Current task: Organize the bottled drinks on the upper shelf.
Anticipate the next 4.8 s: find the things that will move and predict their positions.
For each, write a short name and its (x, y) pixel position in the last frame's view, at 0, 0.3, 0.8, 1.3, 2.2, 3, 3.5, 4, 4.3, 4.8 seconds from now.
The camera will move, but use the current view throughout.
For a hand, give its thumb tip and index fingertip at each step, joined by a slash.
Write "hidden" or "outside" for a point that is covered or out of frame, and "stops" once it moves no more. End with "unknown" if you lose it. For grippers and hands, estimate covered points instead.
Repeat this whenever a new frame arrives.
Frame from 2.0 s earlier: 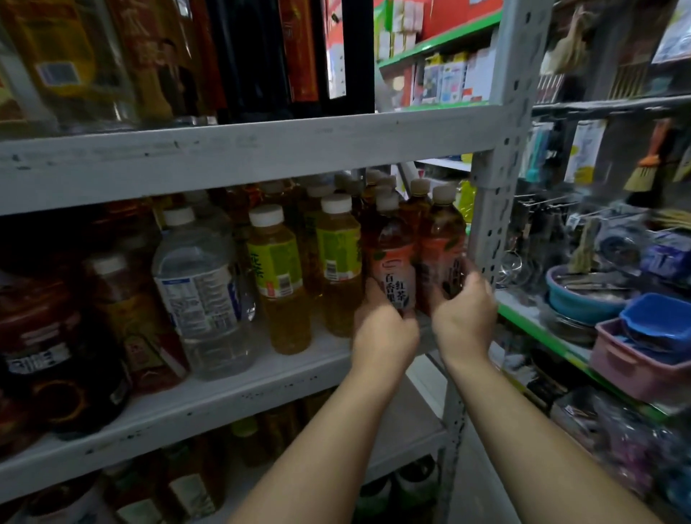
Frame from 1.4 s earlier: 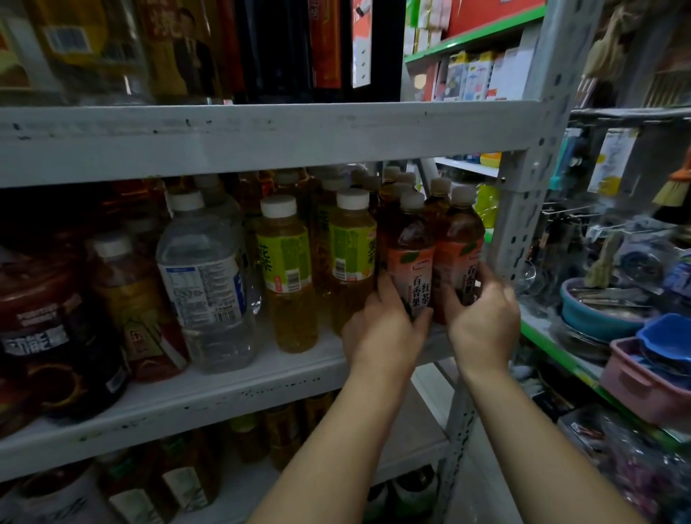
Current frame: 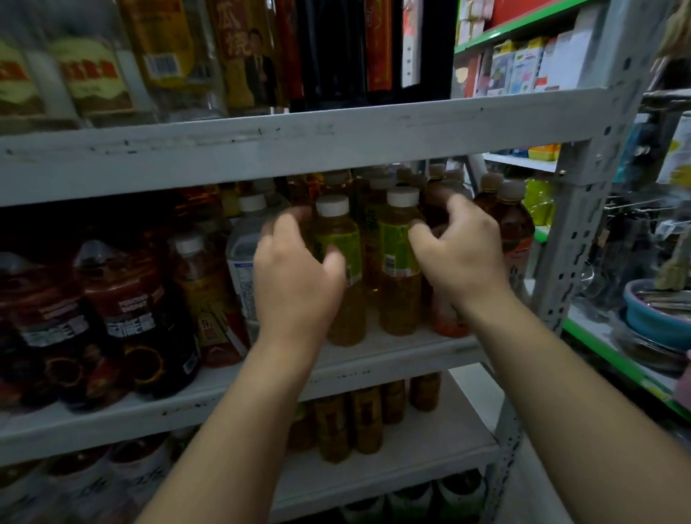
clear bottle with blue label: (246, 265) (246, 265) (246, 265) (246, 265) (246, 265) (246, 265) (244, 266) (266, 280) (280, 285) (278, 287)
left hand: (330, 241)/(303, 207) (337, 215)/(328, 195) (360, 210)/(352, 187) (357, 242)/(351, 189) (354, 240)/(348, 188) (219, 273)/(207, 244) (273, 248)/(259, 229) (293, 249)/(280, 236) (278, 268)/(279, 227) (270, 266)/(281, 230)
right hand: (414, 216)/(419, 204) (393, 202)/(399, 176) (374, 204)/(385, 192) (378, 229)/(383, 213) (386, 228)/(394, 222) (316, 278)/(321, 254) (271, 320)/(274, 268) (289, 328)/(292, 284) (314, 315)/(309, 288) (295, 320)/(307, 284)

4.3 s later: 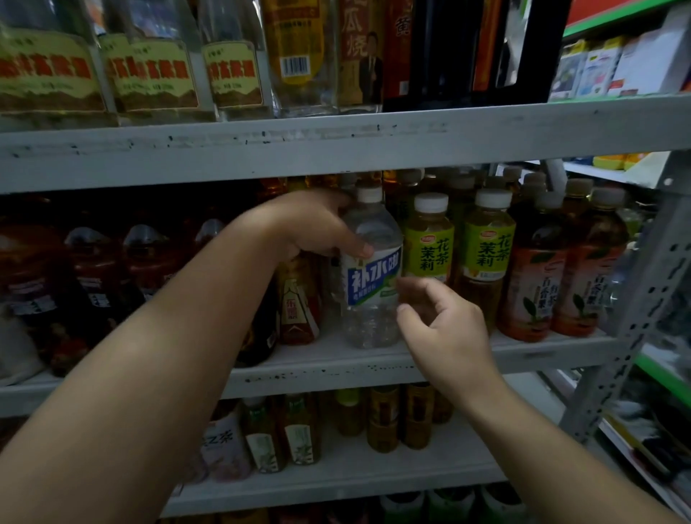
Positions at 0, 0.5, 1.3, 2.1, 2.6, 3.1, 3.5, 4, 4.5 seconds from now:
clear bottle with blue label: (371, 272) (366, 274) (354, 291) stops
small amber energy drink bottle: (298, 294) (298, 294) (298, 294) (271, 293) (288, 296) (305, 297) (309, 307) stops
dark red and black energy drink bottle: (255, 330) (255, 330) (255, 330) (255, 330) (255, 330) (255, 330) (169, 295) (172, 294) (165, 296)
dark red and black energy drink bottle: (157, 259) (157, 259) (157, 259) (157, 259) (157, 259) (157, 259) (157, 259) (128, 294) (130, 292)
left hand: (370, 256)/(366, 218) (363, 254)/(369, 222) (267, 226)/(262, 201) (234, 289)/(200, 206) (235, 288)/(199, 207) (234, 288)/(198, 208) (159, 307)/(104, 262) (189, 332)/(146, 293) (194, 337)/(146, 291)
right hand: (401, 303)/(397, 278) (378, 307)/(388, 275) (313, 280)/(308, 260) (264, 254)/(253, 227) (277, 246)/(261, 223) (284, 236)/(268, 220) (186, 251)/(204, 200) (190, 248)/(203, 194) (188, 264)/(196, 191)

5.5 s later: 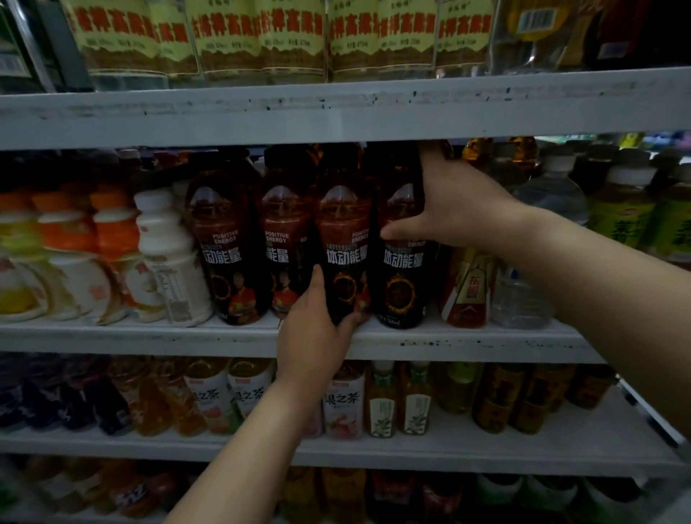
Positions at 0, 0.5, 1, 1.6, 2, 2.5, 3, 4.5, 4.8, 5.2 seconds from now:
dark red and black energy drink bottle: (403, 248) (413, 248) (420, 248) (420, 244) (423, 245) (423, 245) (425, 246) (378, 219) stops
left hand: (361, 305)/(313, 255) (365, 307)/(333, 260) (383, 298)/(357, 272) (430, 301)/(386, 255) (438, 303)/(379, 248) (441, 309)/(386, 262) (428, 309)/(380, 266) (231, 268)/(189, 169) (216, 283)/(208, 176) (216, 283)/(207, 176)
right hand: (379, 232)/(398, 141) (393, 230)/(403, 151) (391, 216)/(413, 185) (398, 198)/(420, 184) (393, 184)/(415, 192) (410, 195)/(430, 179) (418, 199)/(434, 180) (258, 221)/(262, 168) (240, 229)/(245, 163) (249, 230)/(246, 172)

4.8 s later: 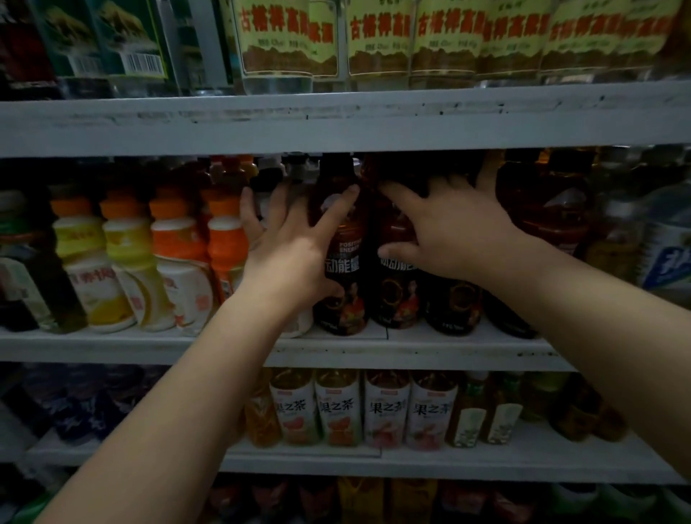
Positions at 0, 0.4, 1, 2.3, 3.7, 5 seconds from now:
dark red and black energy drink bottle: (396, 255) (397, 258) (397, 260) (332, 290) stops
white milk drink bottle: (297, 322) (297, 322) (297, 322) (288, 275) (286, 283) (286, 283)
orange and white milk drink bottle: (227, 254) (227, 254) (227, 254) (227, 254) (240, 273) (228, 271)
orange and white milk drink bottle: (184, 263) (184, 263) (184, 263) (184, 263) (174, 225) (191, 266)
left hand: (337, 292)/(346, 183) (338, 293)/(345, 183) (333, 301)/(338, 192) (295, 312)/(263, 285) (234, 230)/(194, 183) (187, 298)/(141, 274)
right hand: (378, 238)/(382, 169) (384, 239)/(382, 179) (388, 242)/(392, 162) (257, 212)/(271, 208) (212, 216)/(201, 187) (174, 206)/(199, 186)

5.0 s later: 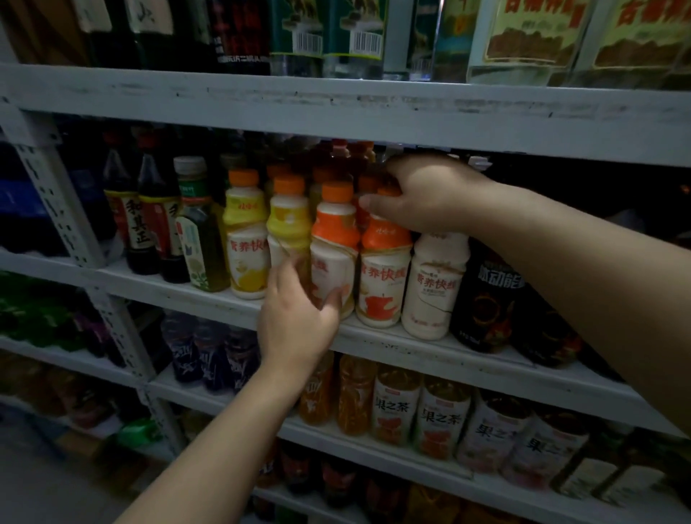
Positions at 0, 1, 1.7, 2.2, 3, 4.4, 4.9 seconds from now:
orange and white milk drink bottle: (383, 265) (367, 267) stops
orange and white milk drink bottle: (335, 251) (332, 251) (322, 250) (300, 268) stops
yellow and white milk drink bottle: (289, 236) (289, 236) (289, 236) (286, 244) (280, 243) (237, 252) (237, 252)
left hand: (339, 284)/(300, 253) (315, 312)/(315, 289) (275, 283)/(271, 266) (283, 291)/(272, 262) (273, 288)/(263, 268) (122, 231)/(90, 212) (140, 237)/(118, 208)
right hand: (355, 193)/(370, 175) (315, 193)/(326, 165) (303, 187)/(317, 168) (258, 184)/(284, 171) (278, 187)/(262, 166) (132, 161)/(134, 131) (137, 147)/(145, 142)

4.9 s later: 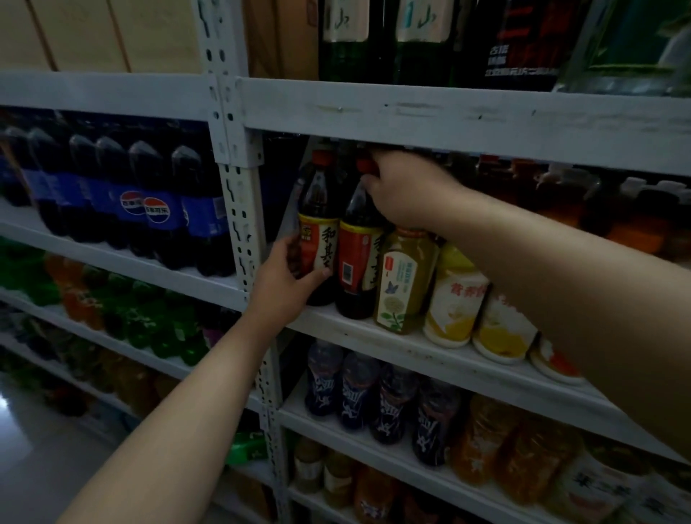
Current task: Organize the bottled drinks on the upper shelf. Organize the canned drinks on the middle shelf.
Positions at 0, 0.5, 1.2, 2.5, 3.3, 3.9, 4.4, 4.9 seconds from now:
left hand: (330, 267)/(300, 232) (316, 266)/(318, 238) (314, 267)/(312, 238) (326, 379)/(319, 346) (329, 373)/(325, 341) (321, 392)/(315, 348) (318, 400)/(300, 360) (366, 435)/(368, 418)
right hand: (363, 171)/(359, 164) (360, 168)/(380, 181) (346, 167)/(375, 168) (361, 396)/(366, 371) (355, 356)/(361, 338) (405, 384)/(413, 369) (396, 368)/(413, 349) (438, 416)/(451, 384)

